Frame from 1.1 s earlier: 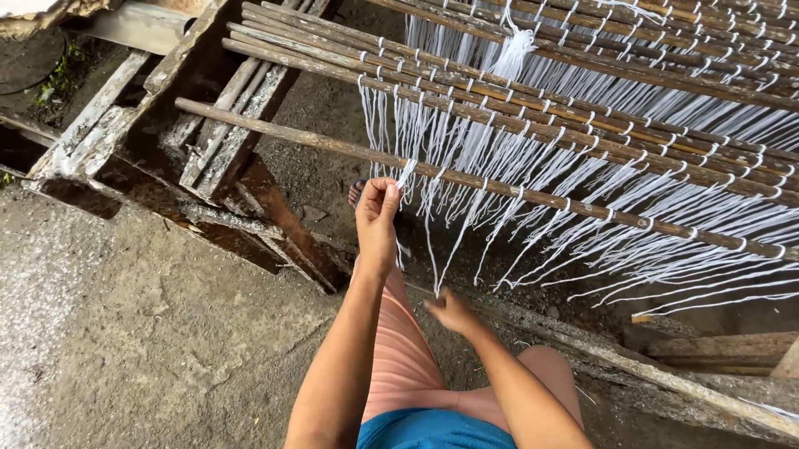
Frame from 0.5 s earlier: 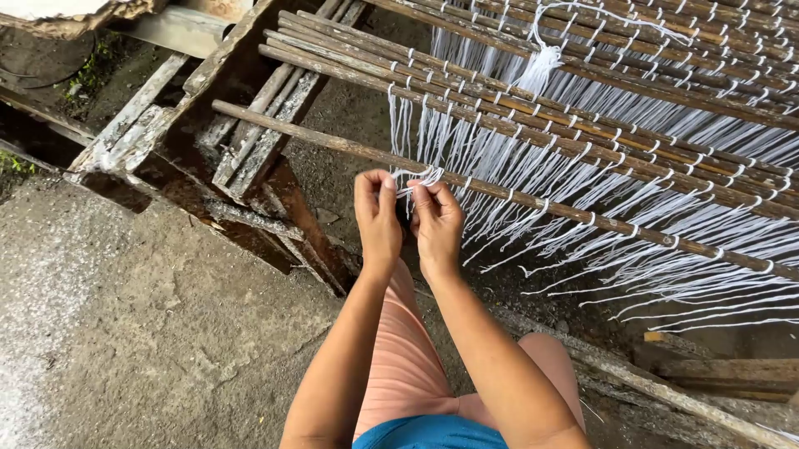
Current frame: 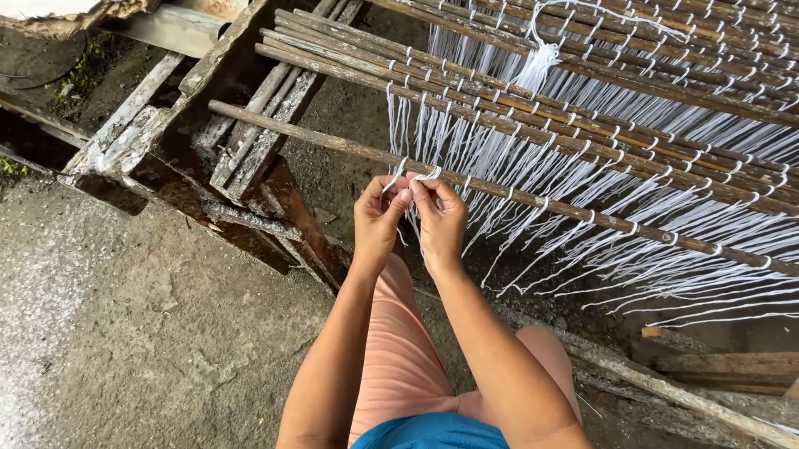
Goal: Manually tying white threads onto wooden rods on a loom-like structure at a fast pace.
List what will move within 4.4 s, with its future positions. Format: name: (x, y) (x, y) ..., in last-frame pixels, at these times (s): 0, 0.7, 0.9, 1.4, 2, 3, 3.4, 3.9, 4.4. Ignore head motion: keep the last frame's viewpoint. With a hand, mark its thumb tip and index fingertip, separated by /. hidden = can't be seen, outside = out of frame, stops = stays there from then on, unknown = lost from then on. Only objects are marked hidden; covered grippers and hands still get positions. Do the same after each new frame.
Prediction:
wooden rod with tied white threads: (514, 195) (514, 195) (514, 195) (514, 195) (514, 195) (514, 195) (514, 195) (603, 220) (595, 172)
white thread: (422, 181) (419, 184) (425, 181) (415, 203) (408, 210) (416, 224) (425, 235) (433, 209) (449, 174)
white thread: hidden hidden hidden (374, 173) (363, 173) (345, 181) (346, 182) (375, 188) (410, 160)
white thread: hidden hidden hidden (391, 179) (373, 183) (384, 185) (389, 208) (401, 199) (434, 162)
left hand: (415, 188)/(408, 184) (408, 183)/(416, 184) (386, 170)/(395, 173) (369, 171)/(376, 170) (360, 171)/(368, 160) (365, 199)/(384, 155) (362, 197)/(390, 160) (314, 153)/(319, 135) (321, 94)/(327, 87)
right hand: (408, 181)/(408, 178) (419, 181)/(421, 179) (426, 184)/(425, 181) (422, 192)/(417, 193) (419, 198)/(414, 198) (418, 255)/(408, 260) (429, 302)/(426, 296) (652, 338)/(640, 329) outside

